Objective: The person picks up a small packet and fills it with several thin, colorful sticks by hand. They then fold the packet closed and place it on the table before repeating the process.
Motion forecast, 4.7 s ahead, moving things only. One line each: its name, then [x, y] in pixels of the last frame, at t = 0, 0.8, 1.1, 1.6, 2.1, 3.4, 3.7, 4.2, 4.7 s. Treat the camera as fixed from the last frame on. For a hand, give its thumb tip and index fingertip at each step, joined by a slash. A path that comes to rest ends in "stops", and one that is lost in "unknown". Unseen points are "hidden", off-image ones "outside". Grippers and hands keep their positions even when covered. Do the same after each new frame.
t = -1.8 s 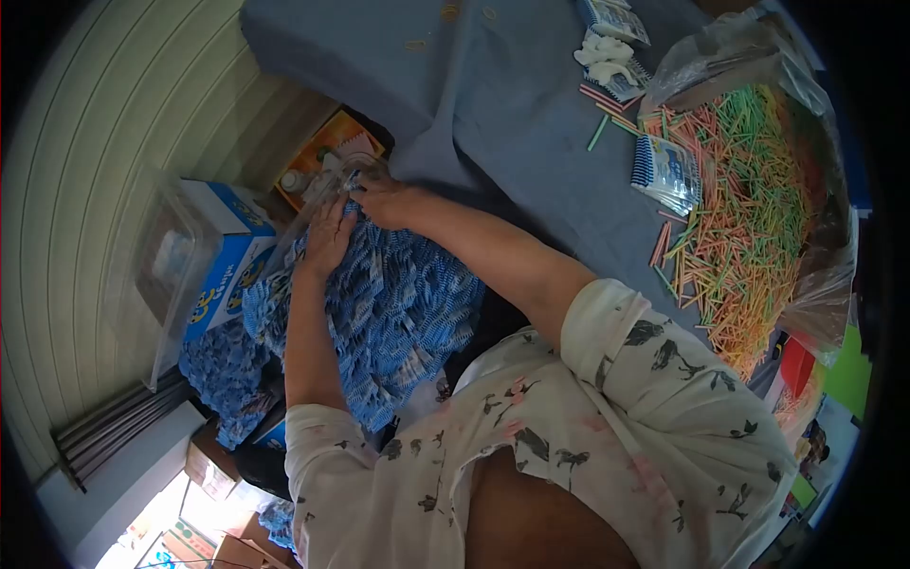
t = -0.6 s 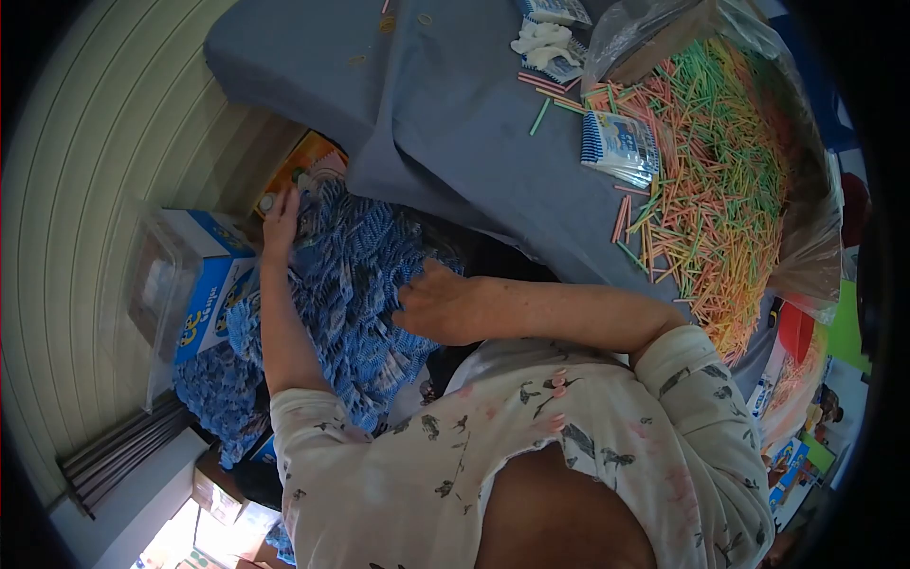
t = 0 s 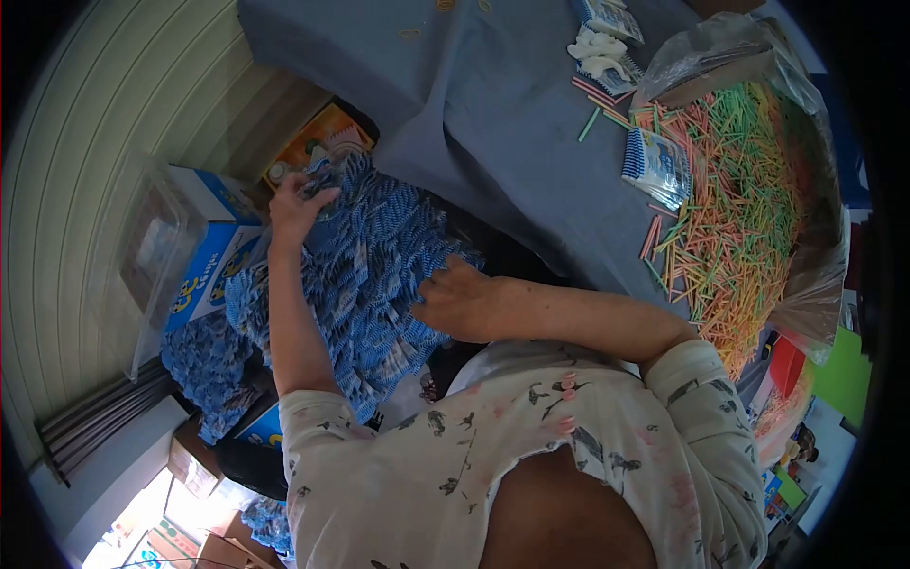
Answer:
blue and white candy packet: [657, 168] [657, 168] [657, 168] [657, 168] [657, 168] [661, 161] [661, 163] [680, 171] [685, 175]
bunch of yellow and pink sticks: hidden hidden hidden hidden hidden hidden hidden [796, 194] [819, 240]
left hand: [329, 188]/[308, 178] [298, 189]/[290, 185] [304, 165]/[287, 155] [322, 190]/[309, 181] [618, 66]/[608, 38] [669, 196]/[682, 173] [668, 195]/[682, 171] [691, 195]/[697, 177] [693, 190]/[697, 179]
right hand: [448, 319]/[431, 311] [454, 338]/[438, 329] [460, 335]/[445, 324] [481, 349]/[470, 338] [569, 353]/[562, 331] [786, 163]/[787, 152] [790, 156]/[792, 144] [789, 180]/[789, 176] [817, 225]/[811, 214]

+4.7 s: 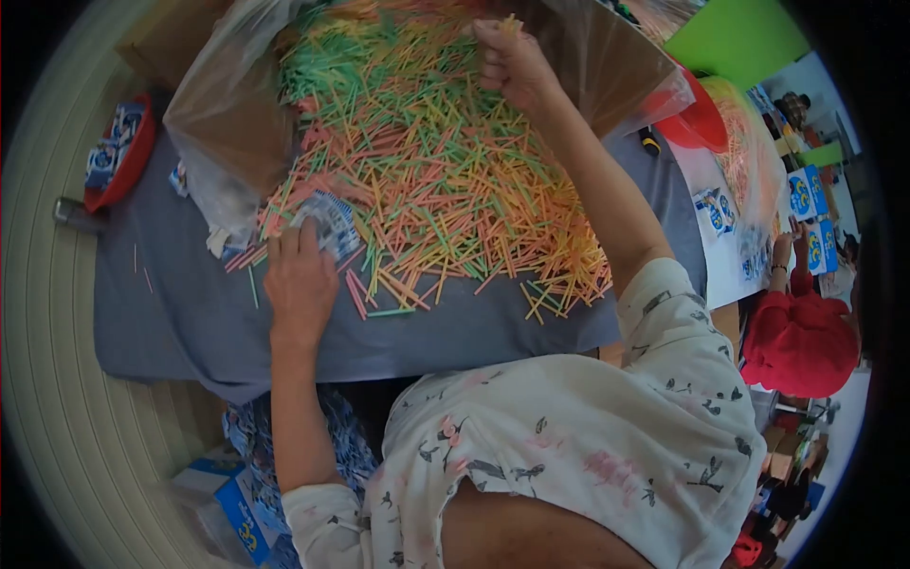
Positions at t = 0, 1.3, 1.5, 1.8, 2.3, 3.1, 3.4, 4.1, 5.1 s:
blue and white candy packet: [321, 223] [347, 220] [346, 202] [288, 272] [237, 314] stops
bunch of yellow and pink sticks: [503, 28] [359, 168] [344, 198] hidden hidden hidden hidden hidden hidden
bunch of orange and yellow sticks: hidden hidden hidden hidden hidden [434, 10] [467, 36] [487, 10] [411, 121]
left hand: [318, 242]/[313, 230] [362, 227]/[350, 213] [360, 227]/[342, 202] [274, 270]/[276, 259] [324, 263]/[311, 229] [311, 259]/[309, 234] [320, 255]/[316, 235] [320, 254]/[318, 239] [318, 241]/[311, 241]
right hand: [478, 25]/[463, 29] [313, 198]/[294, 200] [321, 153]/[292, 132] [346, 114]/[342, 126] outside [432, 18]/[427, 12] [461, 4]/[453, 8] outside/[465, 1] [427, 62]/[396, 75]

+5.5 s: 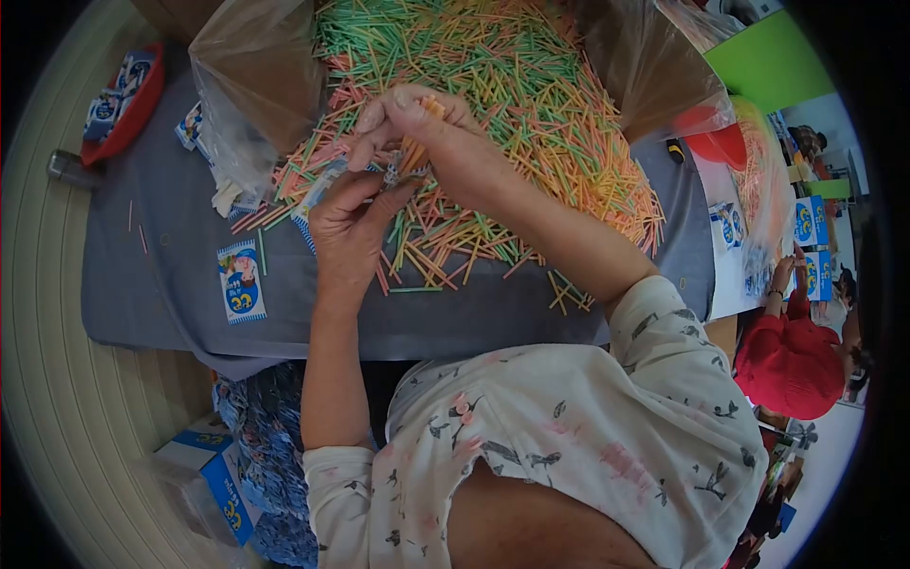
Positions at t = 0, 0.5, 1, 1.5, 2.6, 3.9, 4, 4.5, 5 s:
blue and white candy packet: [390, 172] [409, 146] [335, 230] [348, 266] [377, 207] [269, 298] stops
bunch of orange and yellow sticks: [418, 135] [412, 149] [341, 231] [352, 267] hidden hidden hidden hidden hidden
bunch of green, yellow and pink sticks: hidden hidden hidden hidden hidden hidden hidden outside [499, 19]
left hand: [404, 194]/[397, 179] [408, 183]/[401, 162] [336, 252]/[319, 227] [347, 281]/[338, 256] [377, 226]/[376, 210] [333, 251]/[313, 203] [347, 233]/[329, 191] [346, 225]/[332, 194] [341, 215]/[335, 188]
right hand: [397, 95]/[365, 130] [456, 57]/[410, 65] [411, 185]/[406, 174] [444, 128]/[439, 122] [395, 195]/[369, 183] [501, 11]/outside [506, 12]/outside outside [500, 37]/[500, 19]

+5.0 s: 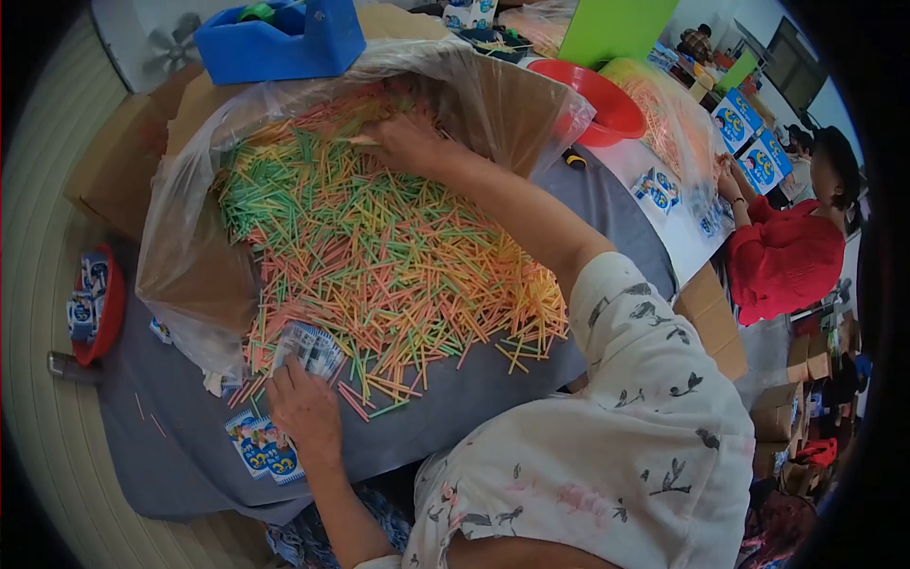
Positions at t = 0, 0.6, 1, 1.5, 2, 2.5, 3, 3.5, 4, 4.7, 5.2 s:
blue and white candy packet: [304, 353] [307, 353] [306, 353] [303, 354] [302, 354] [302, 354] [300, 354] [361, 299] [373, 274] [361, 379] [303, 464]
bunch of green, yellow and pink sticks: [361, 141] [373, 136] [400, 116] [377, 215] [374, 260] [385, 281] [390, 269] [401, 227] [391, 229] [350, 386] hidden
left hand: [303, 373]/[289, 354] [307, 376]/[298, 362] [301, 379]/[297, 370] [297, 375]/[296, 370] [304, 376]/[304, 373] [301, 371]/[295, 363] [302, 378]/[295, 373] [359, 327]/[344, 312] [380, 301]/[364, 288] [345, 401]/[333, 388] [222, 380]/[203, 368]
right hand: [368, 157]/[362, 140] [353, 154]/[349, 137] [368, 117]/[352, 143] [357, 189]/[335, 227] [356, 225]/[331, 261] [351, 269]/[340, 291] [372, 239]/[345, 271] [394, 190]/[341, 226] [363, 233]/[343, 267] [359, 287]/[319, 282] [348, 343]/[335, 335]

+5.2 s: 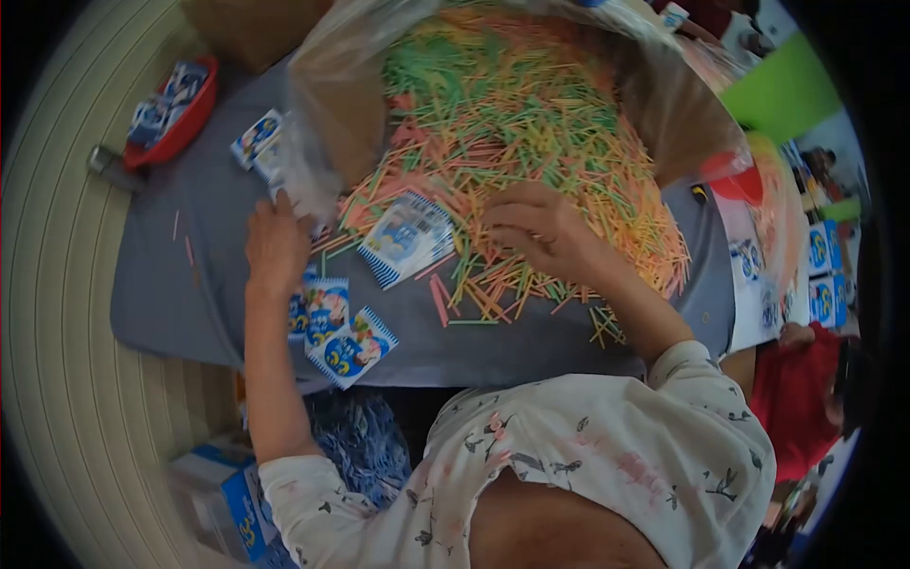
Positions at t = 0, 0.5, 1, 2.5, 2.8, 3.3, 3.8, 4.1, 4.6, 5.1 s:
blue and white candy packet: [353, 347] [353, 347] [320, 329] stops
blue and white candy packet: [404, 238] [404, 238] [404, 238] [425, 229] [421, 234] [426, 230] [415, 229] [456, 203] [423, 232] [418, 233]
bunch of green and yellow sticks: hidden hidden hidden [574, 94] [614, 91] [603, 96] [615, 122] [570, 142] [547, 162] [533, 165]
left hand: [299, 223]/[283, 203] [332, 284]/[306, 258] [334, 309]/[315, 296] [411, 248]/[405, 225] [400, 247]/[397, 249] [411, 246]/[413, 231] [415, 236]/[403, 241] [473, 228]/[460, 223] [415, 250]/[410, 241] [402, 258]/[403, 246]
right hand: [499, 234]/[489, 219] [556, 220]/[550, 209] [574, 193]/[571, 184] [587, 99]/[588, 97] [586, 80]/[576, 76] [572, 97]/[561, 92] [630, 92]/[560, 102] [557, 114]/[487, 149] [527, 144]/[483, 186] [511, 137]/[456, 190]

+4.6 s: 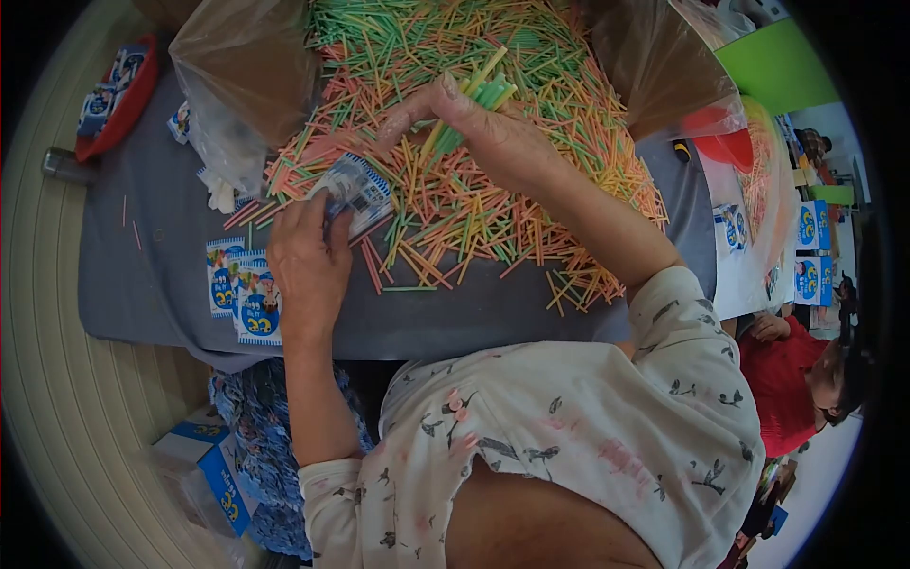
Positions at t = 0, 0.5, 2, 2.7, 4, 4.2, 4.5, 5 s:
blue and white candy packet: [348, 193] [345, 194] [405, 175] [310, 264] [262, 320] stops
blue and white candy packet: hidden hidden [368, 191] [368, 191] [324, 223] [325, 221] [330, 223] [344, 200]
bunch of green and yellow sticks: [466, 105] [440, 110] [462, 126] hidden hidden hidden hidden hidden
bunch of pink, yellow and green sticks: hidden hidden hidden hidden hidden hidden [442, 113] [477, 50]
left hand: [337, 215]/[330, 206] [325, 224]/[325, 211] [435, 171]/[427, 151] [313, 282]/[300, 258] [359, 221]/[352, 215] [358, 235]/[350, 227] [333, 220]/[332, 216] [334, 230]/[330, 216]
right hand: [431, 84]/[392, 140] [398, 77]/[350, 149] [412, 162]/[385, 148] [465, 88]/[446, 67] [453, 157]/[417, 141] [466, 134]/[437, 108] [451, 126]/[425, 96] [449, 71]/[441, 69]

